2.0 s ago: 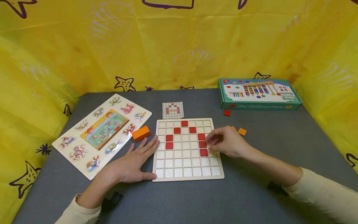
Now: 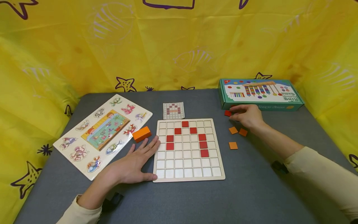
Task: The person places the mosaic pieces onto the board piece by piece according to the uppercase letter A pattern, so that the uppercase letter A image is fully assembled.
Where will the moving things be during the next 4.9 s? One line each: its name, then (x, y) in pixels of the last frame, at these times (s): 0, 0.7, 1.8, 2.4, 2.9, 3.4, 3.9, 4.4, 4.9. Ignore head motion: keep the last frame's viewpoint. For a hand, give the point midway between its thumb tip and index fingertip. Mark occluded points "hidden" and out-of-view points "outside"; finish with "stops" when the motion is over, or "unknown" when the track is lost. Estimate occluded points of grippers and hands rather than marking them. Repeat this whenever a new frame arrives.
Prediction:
red square tile: (228, 113) (227, 115) (226, 116) (222, 119) (215, 123) (206, 131) (196, 138) (186, 145) (177, 150)
right hand: (229, 114) (226, 115) (226, 116) (221, 119) (214, 124) (204, 132) (194, 140) (184, 147) (175, 153)

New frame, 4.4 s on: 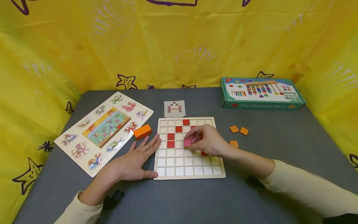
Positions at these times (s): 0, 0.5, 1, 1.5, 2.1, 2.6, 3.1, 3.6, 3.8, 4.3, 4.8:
red square tile: (187, 143) (179, 148) (173, 151) stops
right hand: (185, 145) (176, 151) (172, 153) (169, 154) (168, 155) (168, 155) (169, 154) (179, 148) (186, 146) (206, 141) (221, 140)

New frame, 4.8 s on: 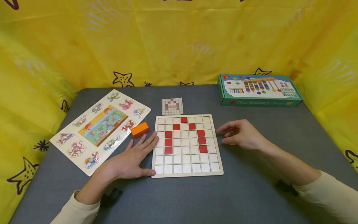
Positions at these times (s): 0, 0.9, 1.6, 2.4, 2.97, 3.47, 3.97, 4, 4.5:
orange square tile: hidden (232, 142) (231, 141) (231, 138) (223, 135) (213, 135) (202, 137) (201, 137) (188, 141)
right hand: (219, 138) (230, 143) (230, 143) (230, 139) (222, 136) (212, 137) (200, 139) (199, 139) (187, 142)

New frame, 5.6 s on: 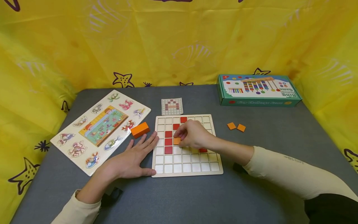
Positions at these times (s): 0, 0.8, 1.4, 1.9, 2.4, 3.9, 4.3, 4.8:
orange square tile: (232, 126) (232, 126) (232, 126) (232, 126) hidden (230, 126) (228, 124) (222, 126)
right hand: (174, 144) (174, 144) (179, 140) (196, 134) (216, 127) (229, 126) (227, 125) (221, 126)

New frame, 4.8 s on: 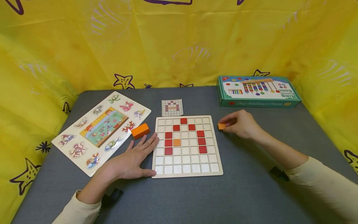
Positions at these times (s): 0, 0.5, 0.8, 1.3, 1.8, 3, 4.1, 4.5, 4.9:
orange square tile: (222, 126) (214, 129) (207, 132) (197, 136) (187, 141) stops
right hand: (220, 127) (212, 130) (205, 133) (194, 138) (184, 143) (183, 144) (193, 138) (208, 134) (222, 131)

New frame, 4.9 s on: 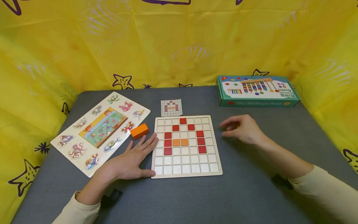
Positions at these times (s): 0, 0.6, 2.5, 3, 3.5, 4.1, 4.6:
orange square tile: (240, 128) (240, 128) (233, 128) (222, 130) (211, 133) (202, 137) (195, 140)
right hand: (221, 131) (235, 127) (232, 129) (221, 131) (210, 135) (200, 139) (193, 142)

